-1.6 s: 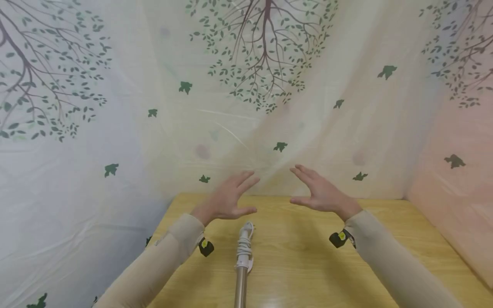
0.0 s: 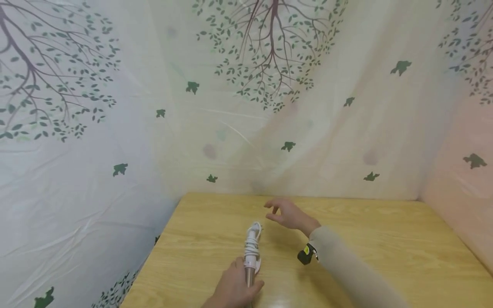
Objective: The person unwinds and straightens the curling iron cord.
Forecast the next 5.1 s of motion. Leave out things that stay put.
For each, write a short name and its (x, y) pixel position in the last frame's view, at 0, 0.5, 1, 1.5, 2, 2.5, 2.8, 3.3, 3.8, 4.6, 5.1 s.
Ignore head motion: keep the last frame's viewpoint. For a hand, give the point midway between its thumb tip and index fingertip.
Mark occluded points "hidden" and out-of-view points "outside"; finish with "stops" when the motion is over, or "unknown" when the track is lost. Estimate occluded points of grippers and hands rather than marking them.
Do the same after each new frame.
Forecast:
white curling iron with metal barrel and cord: (250, 262) (250, 262) (249, 262) (249, 261) (249, 260) (252, 256) (254, 248) (259, 236) (268, 221) (279, 214) (279, 208)
left hand: (255, 271) (253, 278) (253, 279) (252, 279) (250, 276) (250, 272) (251, 265) (250, 248) (256, 231) (265, 221) (265, 215)
right hand: (266, 211) (261, 220) (256, 230) (257, 229) (258, 229) (265, 225) (272, 220) (284, 212) (299, 205) (318, 204) (323, 201)

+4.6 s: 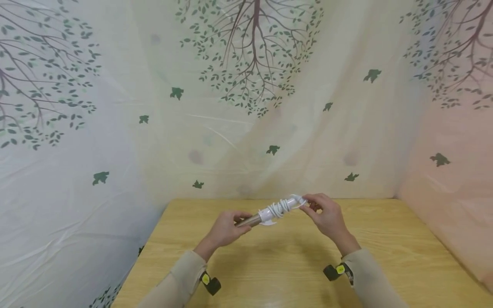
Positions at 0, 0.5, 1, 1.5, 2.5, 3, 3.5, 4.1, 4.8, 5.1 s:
white curling iron with metal barrel and cord: (266, 215) (266, 209) (267, 205) (264, 204) (257, 210) (257, 214) (259, 216) stops
left hand: (253, 223) (252, 217) (255, 212) (253, 211) (244, 216) (244, 220) (246, 222) stops
right hand: (303, 204) (307, 201) (311, 196) (311, 195) (303, 207) (303, 210) (304, 210) (300, 213) stops

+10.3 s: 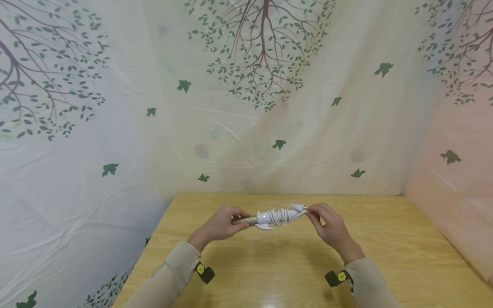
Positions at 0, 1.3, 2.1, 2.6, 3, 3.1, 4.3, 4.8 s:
white curling iron with metal barrel and cord: (263, 218) (262, 209) (263, 206) (264, 208) (264, 210) (263, 211) (261, 221) (263, 222)
left hand: (251, 223) (248, 215) (250, 212) (250, 214) (251, 215) (251, 216) (249, 225) (249, 226)
right hand: (308, 213) (303, 214) (287, 228) (285, 227) (289, 226) (292, 226) (310, 207) (316, 205)

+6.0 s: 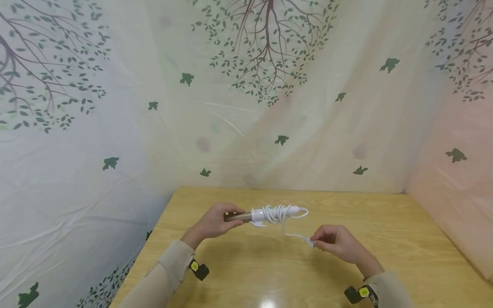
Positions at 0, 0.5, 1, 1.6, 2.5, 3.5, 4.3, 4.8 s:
white curling iron with metal barrel and cord: (259, 215) (255, 212) (256, 216) (259, 218) (262, 227) (263, 230) (258, 223) (256, 221)
left hand: (245, 219) (241, 217) (243, 220) (246, 223) (249, 230) (250, 232) (245, 227) (243, 225)
right hand: (314, 242) (317, 245) (326, 239) (334, 218) (339, 190) (328, 214) (319, 235) (318, 252)

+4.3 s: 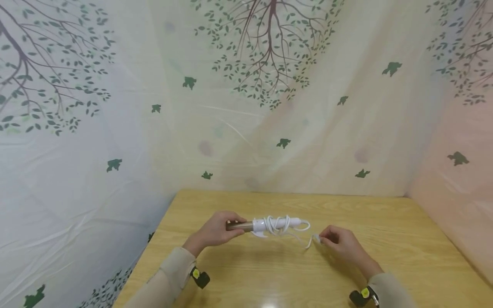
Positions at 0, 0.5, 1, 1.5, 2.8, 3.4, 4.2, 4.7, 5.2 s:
white curling iron with metal barrel and cord: (260, 225) (258, 224) (255, 222) (256, 223) (255, 232) stops
left hand: (247, 229) (245, 227) (243, 227) (244, 227) (243, 234) stops
right hand: (321, 238) (319, 255) (315, 262) (319, 262) (338, 189) (344, 183) (346, 198) (342, 215) (341, 226)

